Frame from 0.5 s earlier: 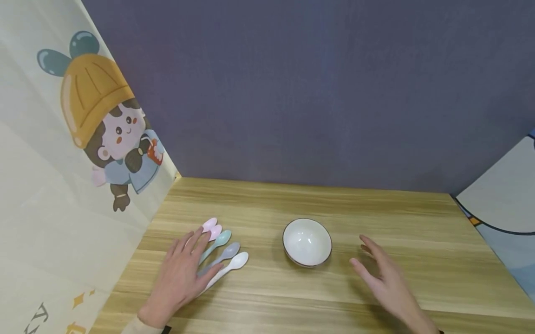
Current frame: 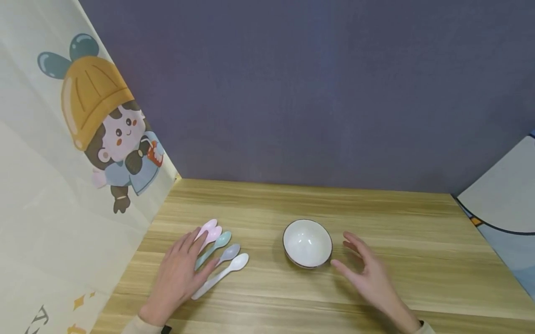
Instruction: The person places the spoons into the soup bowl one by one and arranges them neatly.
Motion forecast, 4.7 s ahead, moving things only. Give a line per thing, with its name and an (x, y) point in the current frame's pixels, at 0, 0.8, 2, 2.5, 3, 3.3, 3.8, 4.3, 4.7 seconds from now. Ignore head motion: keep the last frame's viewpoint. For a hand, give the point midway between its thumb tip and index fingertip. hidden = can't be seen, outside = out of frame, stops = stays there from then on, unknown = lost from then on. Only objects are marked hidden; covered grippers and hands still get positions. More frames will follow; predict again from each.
left hand: (212, 248) (210, 247) (192, 236) (192, 239) (190, 247) (190, 247) (190, 244) stops
right hand: (342, 250) (326, 253) stops

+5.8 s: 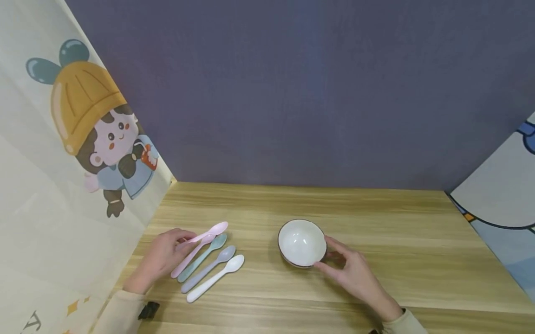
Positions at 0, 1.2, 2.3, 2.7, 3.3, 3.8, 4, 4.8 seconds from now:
pink plastic spoon: (202, 237) (219, 242) (238, 242) (244, 243) (253, 244) (257, 246) (258, 246) (266, 245)
left hand: (195, 242) (211, 247) (230, 248) (235, 248) (245, 250) (249, 251) (251, 251) (259, 250)

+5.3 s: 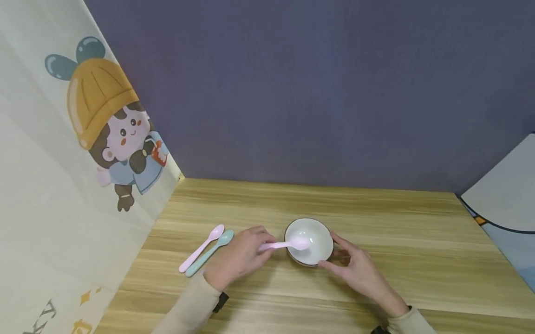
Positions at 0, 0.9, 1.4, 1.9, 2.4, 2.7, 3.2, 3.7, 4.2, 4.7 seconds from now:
pink plastic spoon: (283, 245) (291, 256) (293, 257) (295, 257) (299, 253) stops
left hand: (277, 249) (288, 258) (291, 260) (291, 264) (286, 266) (283, 266) (272, 264) (263, 261) (253, 258) (240, 259)

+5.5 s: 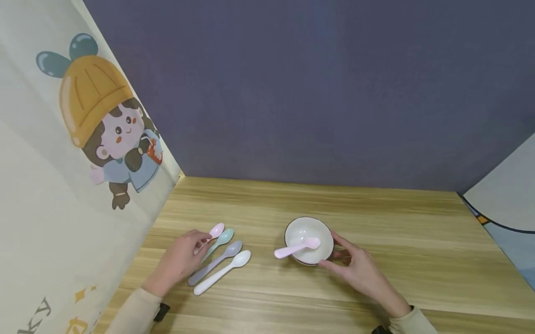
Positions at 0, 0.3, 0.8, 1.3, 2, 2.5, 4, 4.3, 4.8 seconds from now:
pink plastic spoon: (206, 242) (206, 242) (202, 245) (201, 242) (203, 240) (205, 237) (218, 239) (222, 239) (232, 237)
left hand: (212, 244) (203, 243) (202, 250) (201, 251) (200, 248) (201, 246) (215, 246) (219, 246) (229, 245)

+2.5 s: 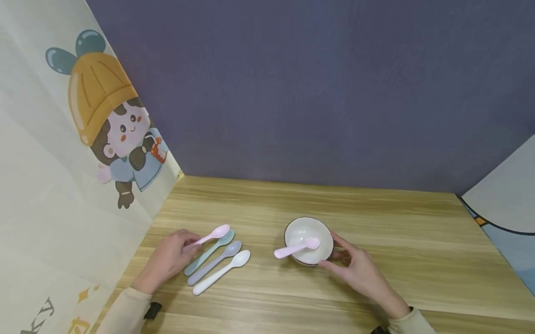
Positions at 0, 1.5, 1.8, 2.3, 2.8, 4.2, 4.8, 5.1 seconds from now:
pink plastic spoon: (205, 239) (218, 242) (223, 242) (233, 240) (235, 241) (261, 235) (271, 237) (277, 240)
left hand: (200, 247) (214, 247) (219, 248) (229, 246) (232, 247) (259, 240) (269, 242) (275, 244)

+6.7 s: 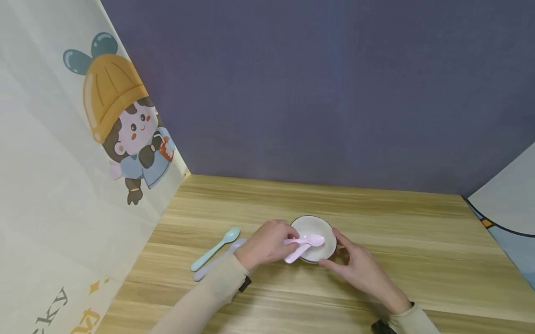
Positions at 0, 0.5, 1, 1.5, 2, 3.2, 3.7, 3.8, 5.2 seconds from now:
left hand: (301, 244) (304, 248) (307, 248) (306, 249) (301, 247) (272, 246) (249, 240) (244, 241) (220, 244)

